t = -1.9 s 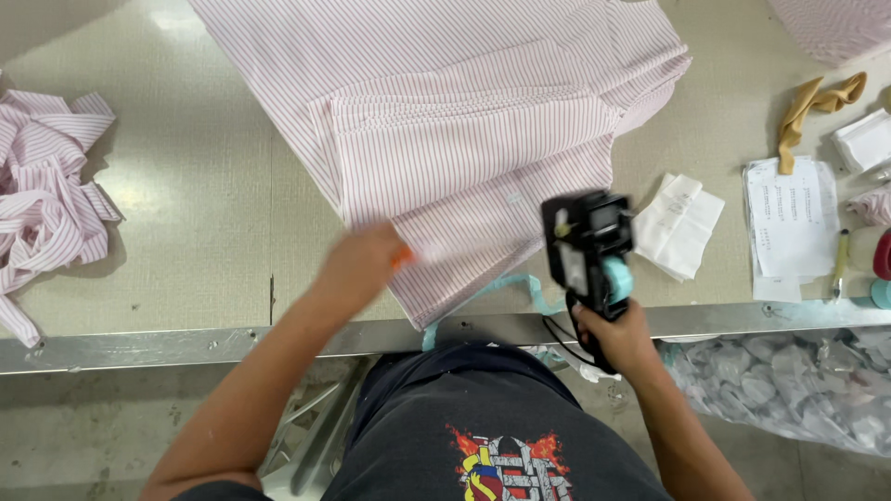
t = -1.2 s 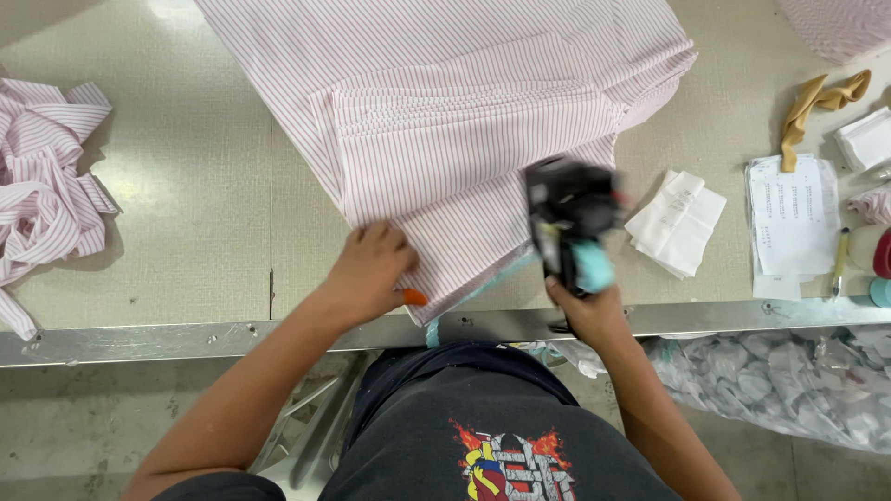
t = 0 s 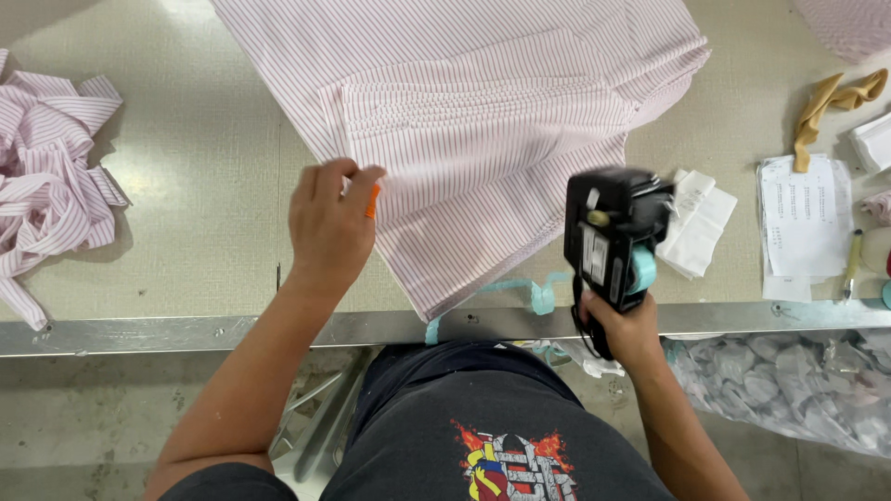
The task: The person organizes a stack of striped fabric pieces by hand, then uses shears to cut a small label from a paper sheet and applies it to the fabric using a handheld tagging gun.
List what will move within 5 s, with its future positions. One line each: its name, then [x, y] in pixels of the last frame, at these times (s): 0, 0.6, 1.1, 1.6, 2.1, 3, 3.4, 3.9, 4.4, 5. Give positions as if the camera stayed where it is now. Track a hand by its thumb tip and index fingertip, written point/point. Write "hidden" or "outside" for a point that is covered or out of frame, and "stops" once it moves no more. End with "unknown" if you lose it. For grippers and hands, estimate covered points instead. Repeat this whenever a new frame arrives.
black handheld label gun: [613, 244] [572, 266] [612, 274] [585, 247] [636, 227] [619, 237] [583, 255] [607, 250] [638, 243] [640, 236]
left hand: [398, 211]/[396, 202] [409, 169]/[384, 148] [419, 263]/[425, 261] [432, 266]/[428, 244] [402, 216]/[424, 203] [396, 208]/[392, 199] [419, 257]/[411, 254] [384, 180]/[383, 167] [371, 170]/[368, 169] [384, 198]/[404, 188]
right hand: [578, 294]/[585, 298] [559, 317]/[576, 319] [588, 322]/[585, 322] [569, 297]/[581, 305] [580, 279]/[590, 284] [583, 284]/[588, 293] [569, 304]/[579, 311] [563, 300]/[561, 291] [587, 294]/[585, 282] [588, 289]/[587, 279]

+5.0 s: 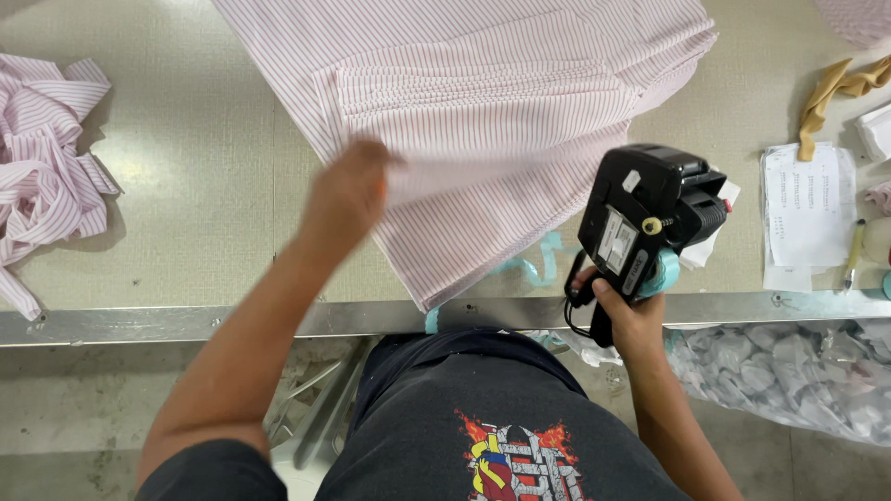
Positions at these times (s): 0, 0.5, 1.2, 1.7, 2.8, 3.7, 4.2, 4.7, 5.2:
black handheld label gun: [646, 227] [567, 255] [585, 254] [572, 259] [612, 232] [612, 233] [617, 227] [620, 219] [602, 228]
left hand: [385, 188]/[406, 177] [385, 95]/[360, 69] [422, 267]/[420, 268] [430, 265]/[419, 263] [413, 199]/[403, 185] [407, 206]/[407, 187] [395, 197]/[398, 177] [420, 226]/[411, 205] [439, 257]/[427, 236]
right hand: [593, 280]/[591, 270] [560, 303]/[578, 314] [572, 297]/[583, 301] [557, 301]/[568, 306] [571, 285]/[575, 293] [573, 285]/[578, 289] [568, 279]/[568, 284] [554, 272]/[566, 265] [557, 277]/[561, 284]

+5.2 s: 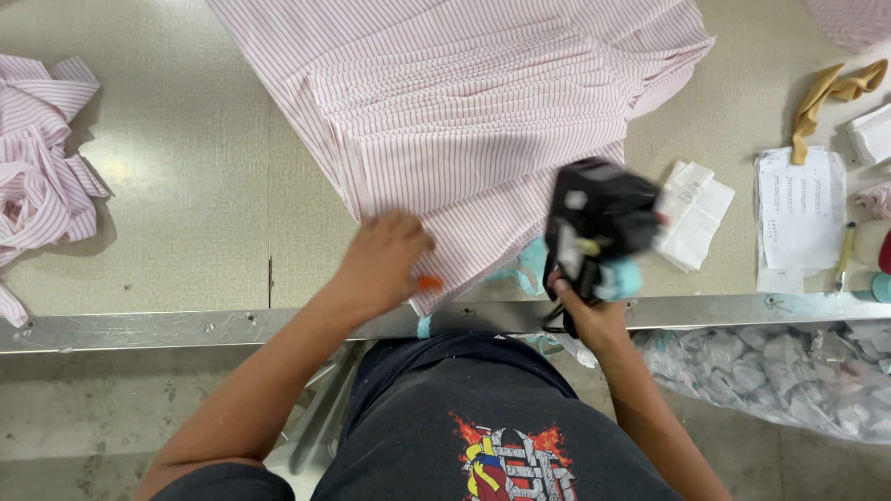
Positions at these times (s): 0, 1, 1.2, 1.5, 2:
black handheld label gun: [599, 234] [559, 255] [614, 242] [569, 251] [620, 231]
left hand: [436, 263]/[425, 241] [430, 277]/[421, 269] [393, 199]/[395, 194] [407, 194]/[389, 182] [405, 217]/[403, 203]
right hand: [555, 282]/[558, 289] [546, 303]/[562, 310] [568, 288]/[570, 298] [551, 302]/[563, 306] [575, 282]/[578, 291]

